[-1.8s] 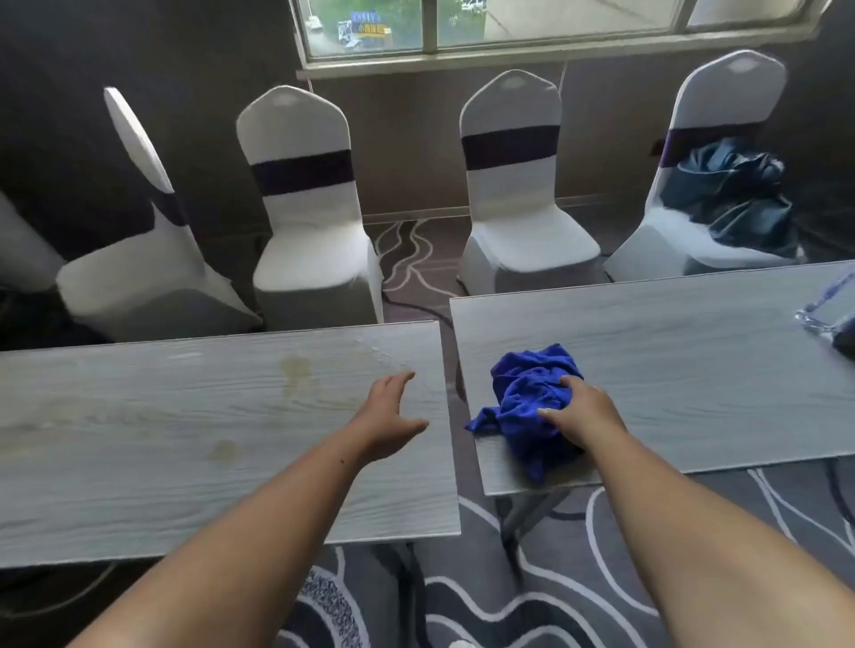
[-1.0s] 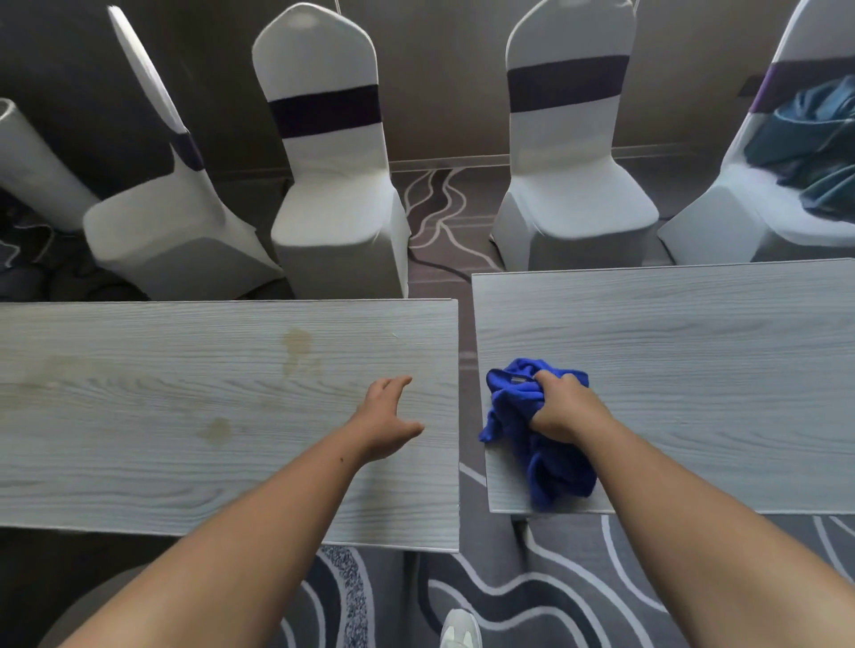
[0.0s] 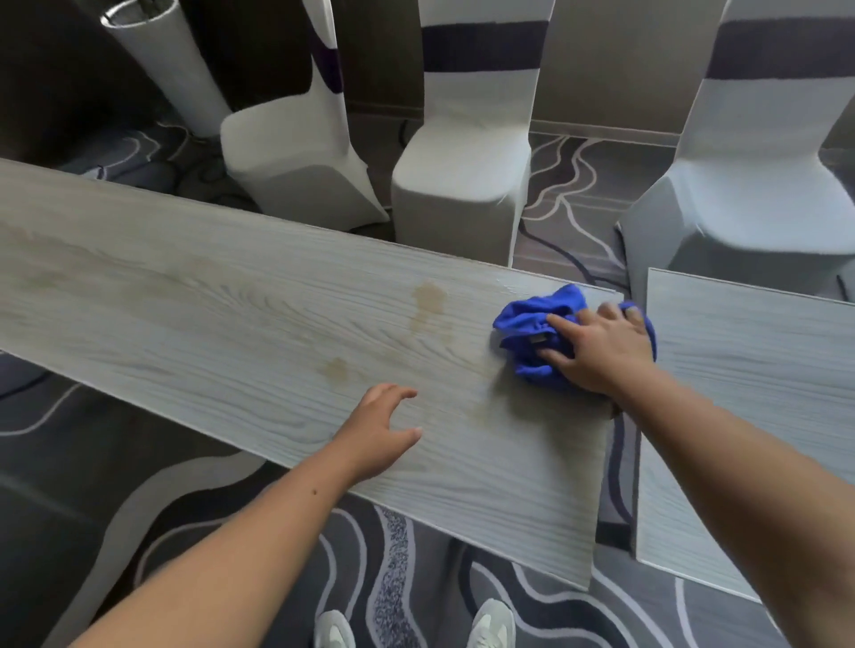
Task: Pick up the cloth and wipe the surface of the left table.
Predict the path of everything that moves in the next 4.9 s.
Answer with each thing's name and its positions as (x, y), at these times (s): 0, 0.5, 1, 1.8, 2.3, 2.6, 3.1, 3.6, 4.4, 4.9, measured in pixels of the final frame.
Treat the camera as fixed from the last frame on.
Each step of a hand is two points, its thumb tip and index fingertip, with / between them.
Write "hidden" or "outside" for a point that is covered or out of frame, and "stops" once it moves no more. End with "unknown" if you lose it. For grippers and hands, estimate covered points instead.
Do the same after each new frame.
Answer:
blue cloth: (561, 335) (553, 363) (454, 512) (517, 283) (353, 376) (303, 452) (391, 339) (369, 284) (254, 353) (319, 245)
left hand: (419, 426)/(415, 388) (393, 413)/(392, 382) (341, 392)/(349, 359) (345, 315)/(345, 289) (263, 345)/(265, 314) (221, 369)/(228, 335) (246, 335)/(248, 306) (182, 375)/(176, 348) (135, 348)/(125, 324) (138, 303)/(129, 281)
right hand: (540, 347)/(547, 310) (519, 376)/(538, 353) (426, 530)/(438, 504) (507, 261)/(524, 262) (325, 381)/(338, 372) (275, 465)/(288, 450) (380, 340)/(384, 323) (350, 281)/(362, 268) (239, 355)/(248, 338) (302, 231)/(322, 229)

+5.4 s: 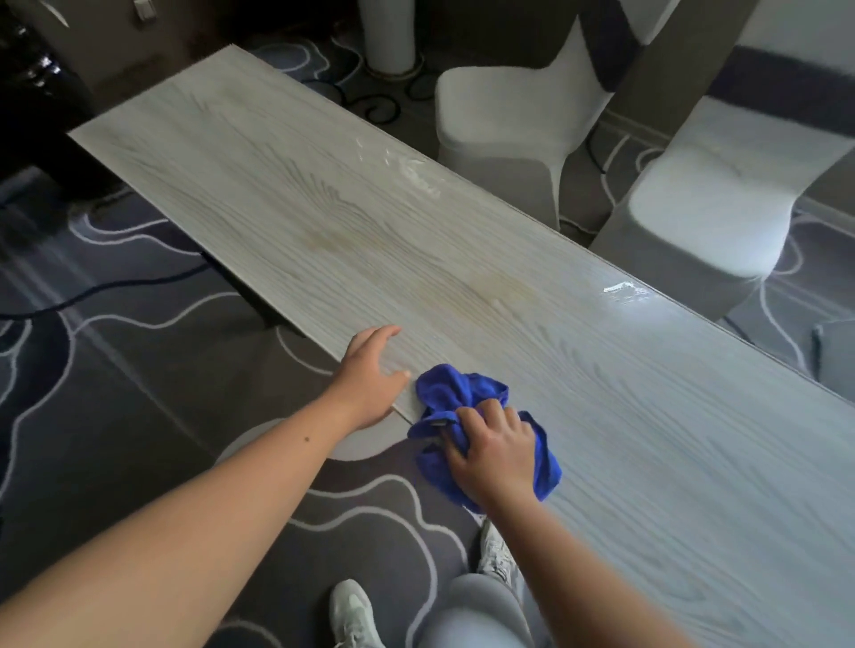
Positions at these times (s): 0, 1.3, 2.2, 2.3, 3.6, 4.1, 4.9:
blue cloth: (477, 438) (402, 381) (514, 225) (490, 224) (422, 170) (262, 270) (526, 231)
left hand: (406, 367)/(400, 323) (292, 307)/(308, 331) (278, 257)/(307, 284) (276, 254)/(308, 284) (223, 198)/(242, 249) (210, 198)/(240, 242) (221, 198)/(253, 236)
right hand: (448, 438)/(460, 430) (374, 382)/(390, 375) (502, 205)/(523, 206) (475, 210)/(494, 213) (405, 155)/(426, 156) (234, 274)/(250, 265) (521, 202)/(546, 220)

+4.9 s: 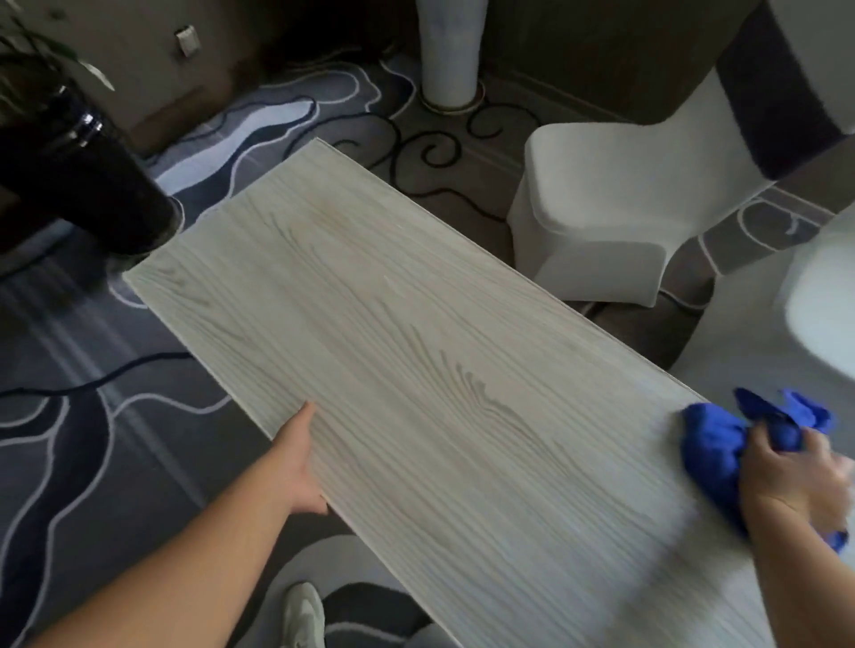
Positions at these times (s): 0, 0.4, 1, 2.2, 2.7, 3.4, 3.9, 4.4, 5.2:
blue cloth: (759, 461) (491, 353) (304, 428) (233, 358) (325, 265) (261, 236) (155, 303) (276, 191) (555, 312)
left hand: (323, 395)/(361, 436) (278, 407)/(322, 442) (214, 330)/(255, 348) (140, 298)/(184, 326) (145, 260)/(162, 286) (139, 250)/(177, 288) (93, 246)/(152, 274) (142, 257)/(169, 288) unknown
right hand: (758, 423)/(789, 445) (468, 332)/(493, 328) (273, 429)/(294, 413) (197, 373)/(217, 355) (312, 253)/(332, 249) (238, 235)/(252, 228) (119, 317)/(135, 304) (261, 185)/(277, 178) (550, 293)/(576, 303)

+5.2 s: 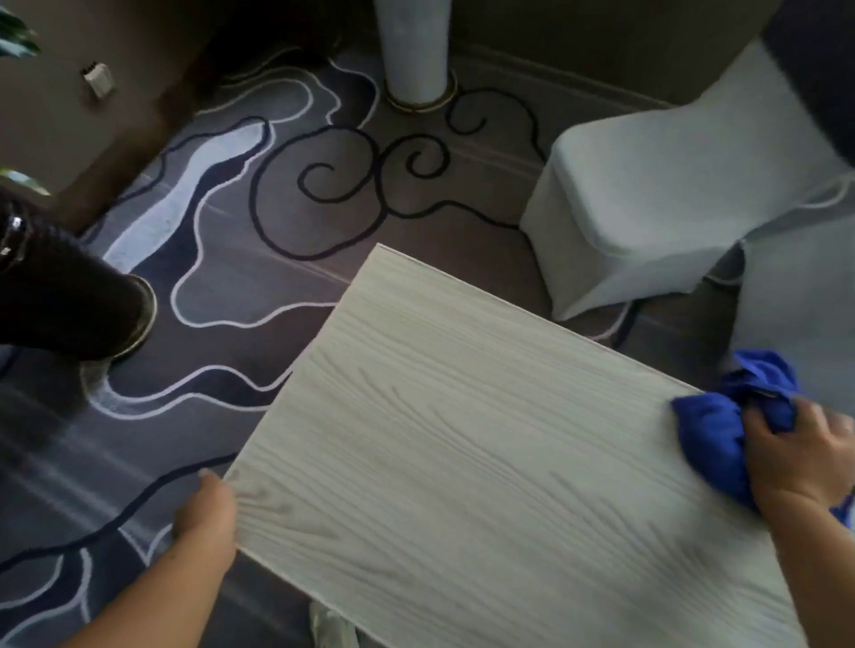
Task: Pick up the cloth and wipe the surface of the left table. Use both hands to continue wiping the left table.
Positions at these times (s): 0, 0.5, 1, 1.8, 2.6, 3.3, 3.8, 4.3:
blue cloth: (756, 432) (629, 407) (367, 545) outside outside (569, 593) (596, 578) outside
right hand: (751, 413)/(775, 413) (609, 388)/(634, 387) (339, 548)/(361, 522) outside outside (525, 647)/(543, 562) (557, 620)/(577, 555) outside

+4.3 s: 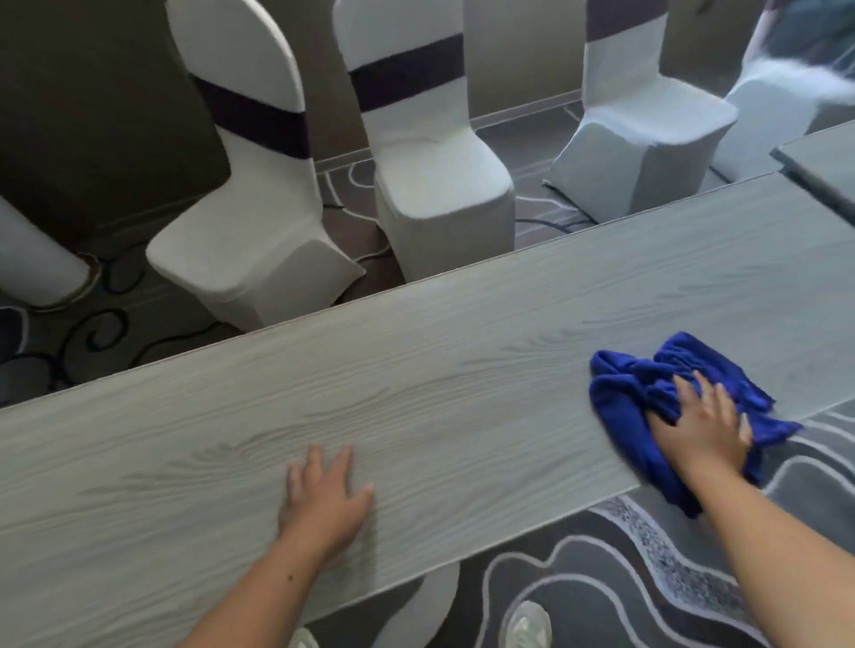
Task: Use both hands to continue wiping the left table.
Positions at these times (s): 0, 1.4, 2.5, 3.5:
blue cloth: (681, 415) (387, 354) (723, 249) (440, 436)
left hand: (368, 478)/(343, 438) (351, 387)/(327, 364) (595, 327)/(556, 300) (385, 455)/(356, 413)
right hand: (645, 407)/(675, 381) (372, 369)/(365, 333) (693, 254)/(700, 226) (410, 461)/(401, 419)

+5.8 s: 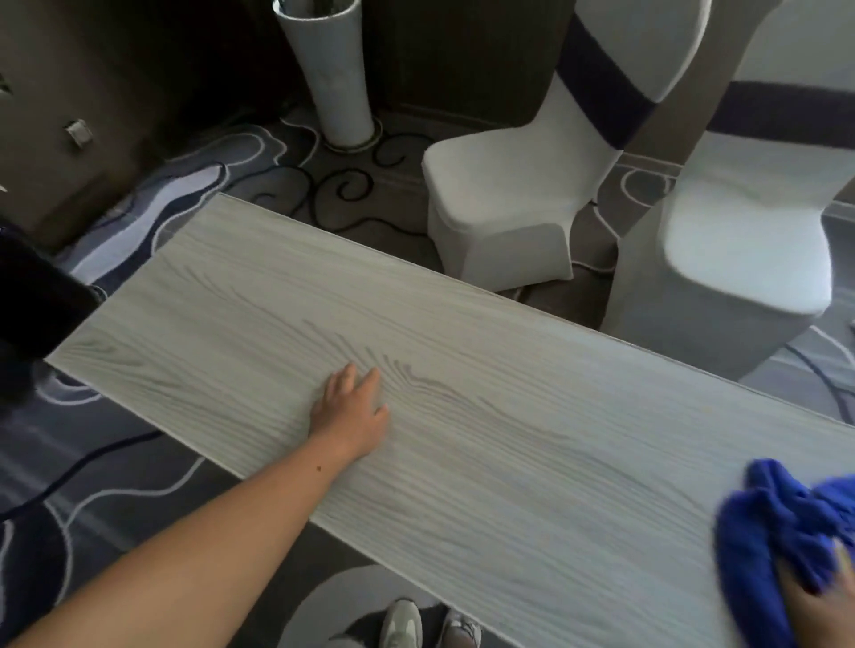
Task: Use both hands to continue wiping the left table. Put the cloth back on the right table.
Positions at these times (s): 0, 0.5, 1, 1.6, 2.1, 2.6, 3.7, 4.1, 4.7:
blue cloth: hidden (500, 376) (155, 314) (333, 258) (286, 325) (657, 534) outside outside outside
left hand: (383, 403)/(373, 368) (295, 358)/(287, 328) (85, 322)/(92, 296) (68, 314)/(77, 297) (230, 304)/(248, 284) (457, 412)/(457, 380) (712, 473)/(701, 455) outside outside

